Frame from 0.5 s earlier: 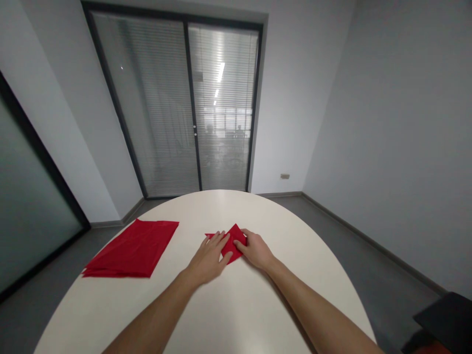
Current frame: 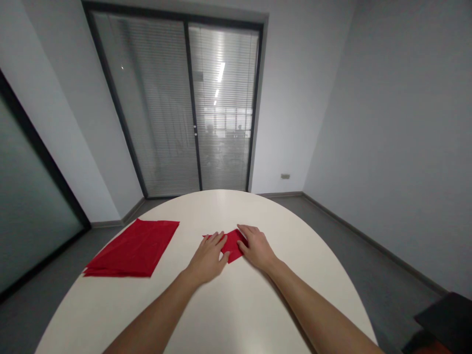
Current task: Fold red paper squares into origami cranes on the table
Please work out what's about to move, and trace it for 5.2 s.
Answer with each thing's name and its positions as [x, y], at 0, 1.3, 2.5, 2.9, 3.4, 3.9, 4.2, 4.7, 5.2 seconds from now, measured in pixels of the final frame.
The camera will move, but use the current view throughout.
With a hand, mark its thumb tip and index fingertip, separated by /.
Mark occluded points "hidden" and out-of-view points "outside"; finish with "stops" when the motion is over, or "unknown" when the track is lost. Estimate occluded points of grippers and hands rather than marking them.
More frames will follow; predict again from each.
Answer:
left hand: [228, 252]/[228, 237] [220, 253]/[230, 245] [225, 252]/[231, 251] [223, 252]/[230, 250] [225, 253]/[231, 251] [226, 250]/[229, 252] [226, 247]/[228, 250] [225, 248]/[224, 250] [221, 247]/[224, 248]
right hand: [241, 241]/[237, 226] [232, 252]/[228, 247] [233, 251]/[233, 251] [231, 261]/[233, 255] [232, 248]/[234, 252] [232, 249]/[232, 251] [236, 244]/[232, 242] [236, 244]/[231, 241] [240, 242]/[234, 240]

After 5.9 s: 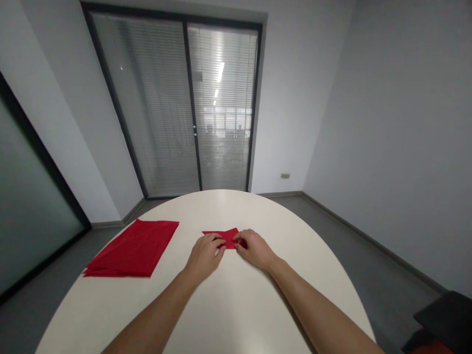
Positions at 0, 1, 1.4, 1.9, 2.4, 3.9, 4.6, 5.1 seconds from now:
left hand: [224, 246]/[227, 244] [227, 249]/[226, 245] [228, 253]/[228, 242] [229, 258]/[232, 241] [229, 259]/[233, 243] [226, 254]/[234, 242] [226, 254]/[234, 243] [222, 252]/[233, 243]
right hand: [238, 245]/[233, 243] [232, 252]/[229, 237] [239, 249]/[228, 236] [242, 246]/[231, 244] [240, 243]/[232, 238] [232, 255]/[231, 234] [231, 255]/[233, 232] [229, 255]/[234, 232]

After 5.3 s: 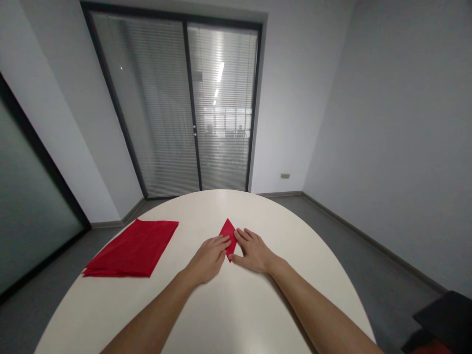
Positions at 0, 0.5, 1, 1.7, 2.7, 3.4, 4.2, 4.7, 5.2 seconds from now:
partly folded red origami paper: [229, 240] [229, 240] [229, 240] [231, 241] [231, 242] [230, 244] [231, 245] [231, 249] [229, 250]
left hand: [225, 251]/[233, 243] [226, 251]/[234, 243] [226, 252]/[233, 243] [228, 256]/[231, 237] [228, 248]/[230, 234] [226, 244]/[227, 241] [222, 248]/[224, 246] [217, 244]/[219, 243] [217, 244]/[219, 226]
right hand: [229, 257]/[235, 232] [237, 244]/[237, 232] [240, 239]/[236, 239] [233, 245]/[233, 227] [243, 239]/[239, 241] [241, 242]/[239, 243] [242, 234]/[240, 237] [237, 241]/[238, 241] [238, 244]/[234, 239]

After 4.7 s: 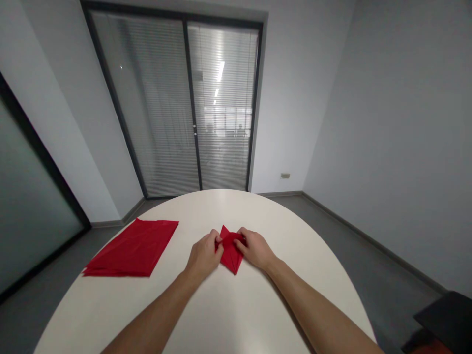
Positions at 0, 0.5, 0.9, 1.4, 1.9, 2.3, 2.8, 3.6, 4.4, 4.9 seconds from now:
left hand: [217, 244]/[219, 243] [217, 244]/[219, 225] [216, 245]/[220, 238] [220, 246]/[223, 237] [221, 241]/[223, 243] [222, 237]/[224, 247] [219, 238]/[227, 232] [226, 243]/[229, 245] [221, 243]/[220, 232] [220, 243]/[223, 230]
right hand: [237, 241]/[237, 241] [237, 244]/[234, 239] [237, 245]/[234, 245] [237, 242]/[237, 242] [235, 239]/[237, 241] [234, 234]/[236, 244] [237, 232]/[238, 241] [236, 236]/[234, 236] [235, 240]/[234, 240] [237, 249]/[227, 245]

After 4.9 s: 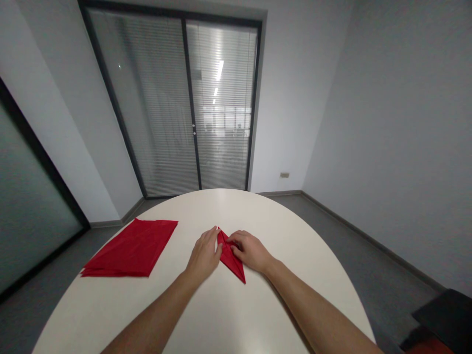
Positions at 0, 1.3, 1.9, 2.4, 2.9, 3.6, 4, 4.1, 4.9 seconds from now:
partly folded red origami paper: [230, 253] [228, 244] stops
left hand: [219, 243]/[222, 230] [220, 251]/[231, 239] [225, 254]/[231, 238] [220, 249]/[219, 234] [229, 250]/[230, 235] [232, 251]/[229, 237] [232, 250]/[233, 238] [231, 250]/[233, 239] [226, 249]/[228, 237]
right hand: [236, 249]/[226, 244] [226, 254]/[225, 234] [228, 256]/[227, 230] [227, 252]/[227, 235] [227, 256]/[225, 234] [228, 250]/[238, 232] [234, 247]/[232, 233] [234, 249]/[229, 234] [230, 253]/[223, 238]

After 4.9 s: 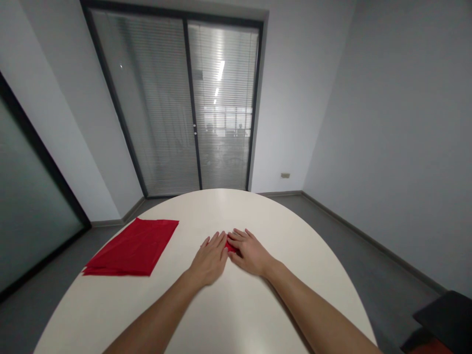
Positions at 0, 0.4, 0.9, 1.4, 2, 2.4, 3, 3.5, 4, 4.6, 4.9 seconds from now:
left hand: [226, 250]/[228, 237] [228, 248]/[232, 238] [225, 249]/[229, 238] [225, 249]/[229, 248] [222, 246]/[225, 245] [221, 247]/[229, 243] stops
right hand: [230, 253]/[224, 238] [229, 254]/[228, 235] [234, 250]/[227, 235] [232, 247]/[223, 243] [237, 241]/[234, 245] [239, 241]/[234, 242] [228, 253]/[221, 239] [230, 248]/[228, 241] [235, 242]/[230, 240] [237, 243]/[229, 236] [233, 246]/[226, 236]

